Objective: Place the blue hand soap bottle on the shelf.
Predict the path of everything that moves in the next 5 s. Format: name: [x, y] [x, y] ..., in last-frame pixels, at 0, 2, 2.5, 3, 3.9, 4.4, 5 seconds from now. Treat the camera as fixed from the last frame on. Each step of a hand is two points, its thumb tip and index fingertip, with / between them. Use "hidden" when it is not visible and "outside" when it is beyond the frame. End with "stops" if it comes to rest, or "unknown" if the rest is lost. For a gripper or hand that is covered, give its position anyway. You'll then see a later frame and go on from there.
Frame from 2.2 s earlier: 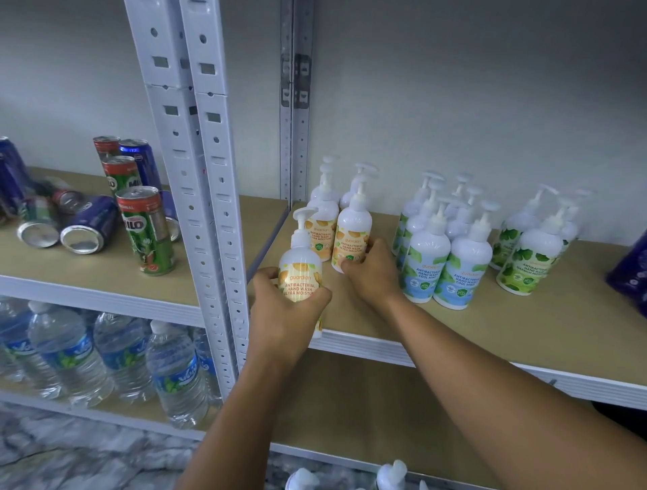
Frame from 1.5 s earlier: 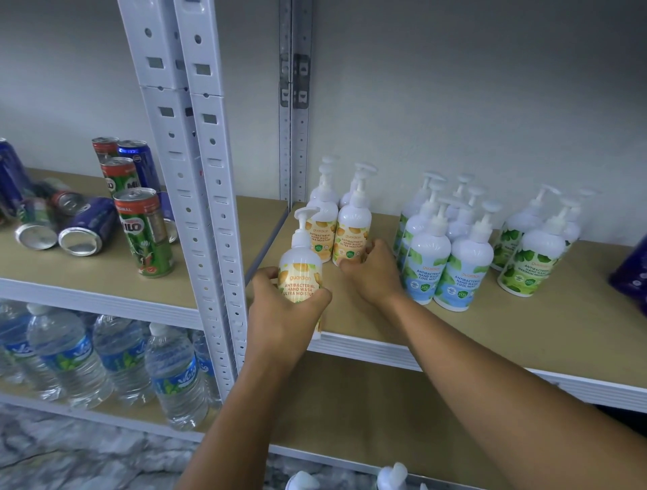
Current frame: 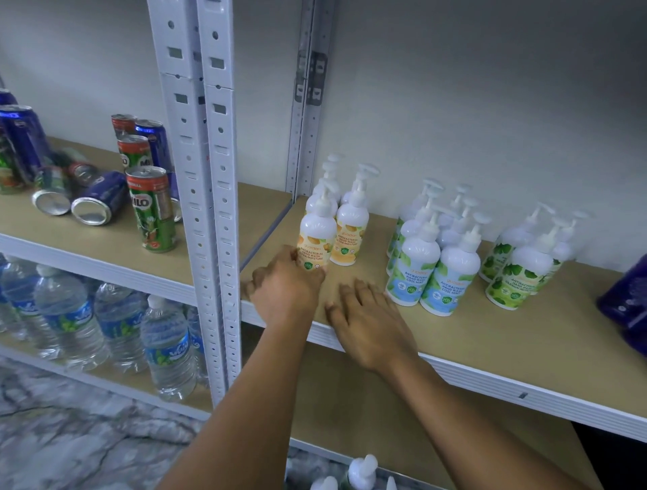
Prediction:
orange-label white soap bottle: hidden outside outside outside [515, 476] [518, 458] [543, 462]
green-label white soap bottle: hidden outside outside outside [641, 487] outside outside
left hand: [323, 264]/[299, 256] outside outside outside [549, 430]/[497, 401] [531, 463]/[513, 421] outside/[537, 435]
right hand: [334, 302]/[343, 280] outside outside outside outside/[582, 415] outside/[595, 450] [620, 483]/[623, 450]

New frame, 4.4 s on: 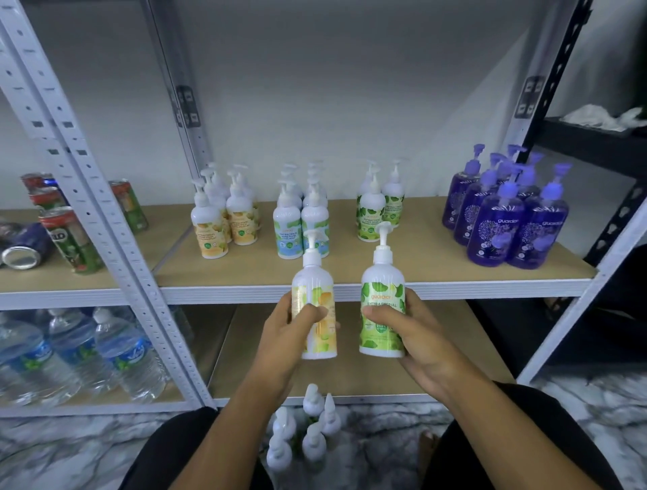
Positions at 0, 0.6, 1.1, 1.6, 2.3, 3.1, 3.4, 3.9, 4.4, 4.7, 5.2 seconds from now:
orange-label white soap bottle: [313, 309] [320, 305] [342, 250] [347, 249] [347, 253] [347, 253] [332, 256] [222, 253] [219, 252] [221, 251] [228, 234]
green-label white soap bottle: [382, 307] [389, 300] [403, 246] [406, 236] [398, 216] stops
left hand: [323, 310]/[320, 294] [341, 312]/[336, 299] [359, 258]/[349, 247] [366, 254]/[352, 248] [362, 257]/[353, 252] [363, 259]/[353, 252] [353, 262]/[340, 255] [243, 263]/[231, 249] [234, 262]/[211, 243] [235, 278]/[207, 258] [241, 253]/[216, 247]
right hand: [362, 313]/[369, 296] [370, 304]/[381, 290] [391, 254]/[399, 233] [395, 249]/[414, 225] [387, 239]/[405, 223] [387, 234]/[403, 221] [384, 247]/[395, 237] [264, 271]/[273, 257] [254, 277]/[262, 268] stops

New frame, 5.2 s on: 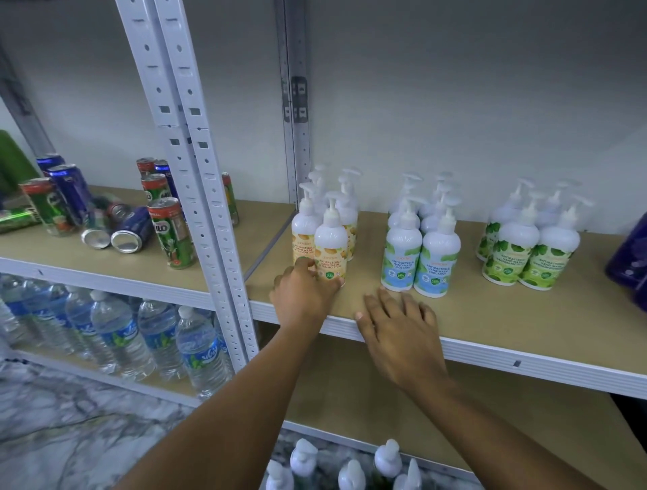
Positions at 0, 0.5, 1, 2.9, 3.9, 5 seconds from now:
orange-label white soap bottle: hidden hidden outside outside [490, 441] [509, 320]
green-label white soap bottle: hidden hidden outside outside [544, 418] [574, 305]
left hand: [343, 276]/[313, 264] [342, 266]/[323, 270] [345, 309]/[328, 303] outside/[365, 481] [466, 364]/[449, 352] [508, 308]/[478, 290]
right hand: [363, 314]/[369, 294] [364, 314]/[370, 298] [372, 329]/[376, 316] outside [531, 358]/[501, 359] [546, 308]/[562, 280]

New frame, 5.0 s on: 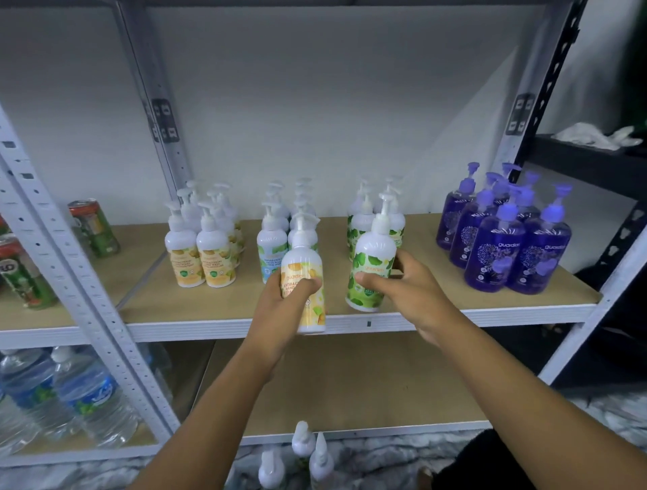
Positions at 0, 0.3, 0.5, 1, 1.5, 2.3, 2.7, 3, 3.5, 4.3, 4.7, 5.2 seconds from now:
orange-label white soap bottle: [303, 287] [304, 293] [305, 296] [298, 297] [300, 297] [280, 303] [199, 292] [155, 286] [165, 284] [171, 270] [173, 269] [177, 272]
green-label white soap bottle: [371, 269] [372, 270] [372, 269] [371, 259] [369, 252] stops
left hand: [323, 280]/[313, 271] [320, 289]/[309, 278] [317, 291]/[307, 280] [311, 289]/[299, 281] [311, 292]/[300, 281] [293, 295]/[280, 282] [229, 294]/[201, 280] [184, 299]/[160, 280] [188, 296]/[156, 279] [184, 290]/[159, 286] [184, 291]/[168, 290] [191, 317]/[150, 303]
right hand: [358, 275]/[369, 252] [360, 279]/[378, 252] [359, 285]/[380, 253] [360, 283]/[378, 265] [361, 275]/[374, 260] [360, 273]/[383, 258] [269, 300]/[276, 286] [235, 310]/[247, 297] [235, 311]/[248, 295] [234, 313]/[248, 295] [236, 313]/[249, 297] [249, 340]/[255, 322]

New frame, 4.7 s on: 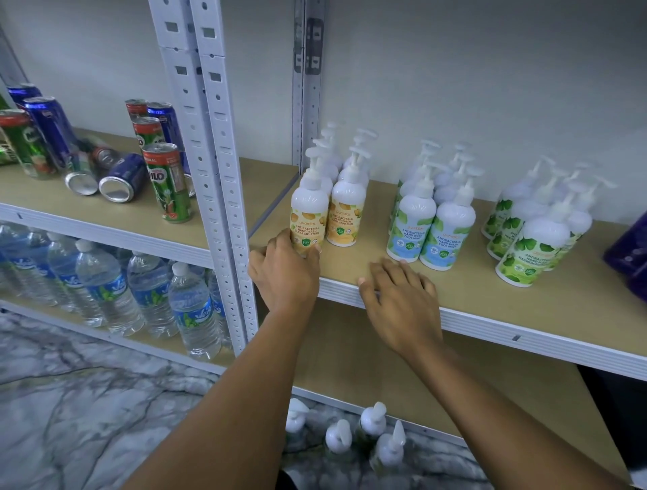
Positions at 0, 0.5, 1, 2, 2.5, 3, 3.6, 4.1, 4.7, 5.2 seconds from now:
green-label white soap bottle: [339, 438] [339, 438] [339, 438] [341, 440] [386, 448] [436, 351] [494, 386] [500, 368] [477, 334] [319, 282]
orange-label white soap bottle: [389, 451] [389, 451] [389, 451] [392, 449] [442, 455] [519, 384] [566, 379] [598, 393] [581, 349] [398, 259]
left hand: [314, 242]/[296, 236] [324, 273]/[283, 246] [376, 427]/[345, 410] [353, 455]/[334, 446] [404, 461]/[371, 428] [475, 350]/[430, 304] [544, 427]/[468, 351] [528, 389]/[496, 355] [508, 348]/[473, 318] [348, 291]/[318, 275]
right hand: [366, 280]/[374, 266] [381, 315]/[383, 296] [422, 447]/[422, 440] [384, 463]/[393, 449] [433, 470]/[444, 452] [517, 389]/[513, 352] [553, 390]/[549, 358] [572, 410]/[607, 364] [554, 360]/[588, 319] [372, 274]/[407, 238]

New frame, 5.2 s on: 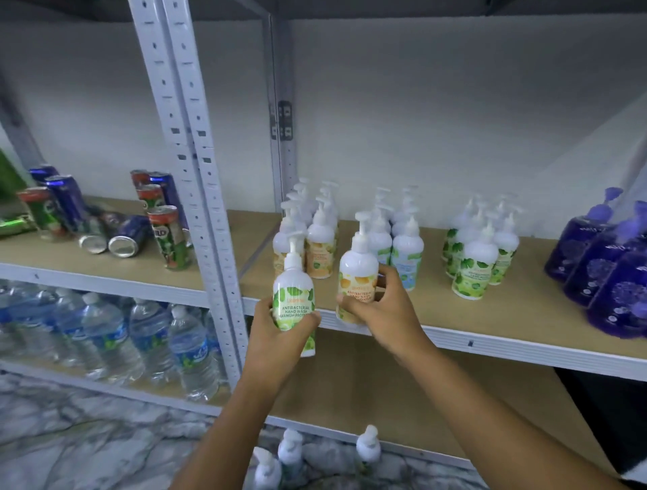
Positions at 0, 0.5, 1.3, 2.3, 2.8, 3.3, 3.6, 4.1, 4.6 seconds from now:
green-label white soap bottle: [294, 307] [255, 298] [274, 306] [408, 318] [511, 288] [512, 289] [512, 280] [510, 271] [509, 268]
orange-label white soap bottle: [357, 284] [322, 272] [318, 262] stops
left hand: [318, 313]/[294, 303] [277, 300]/[256, 292] [296, 306]/[270, 297] [432, 329]/[404, 308] [533, 305]/[511, 283] [525, 323]/[492, 302] [523, 307]/[489, 294] [516, 297]/[491, 294] [515, 294]/[496, 301]
right hand: [337, 297]/[363, 267] [305, 292]/[332, 264] [306, 284]/[325, 268] [492, 316]/[490, 316] [536, 324]/[537, 311] stops

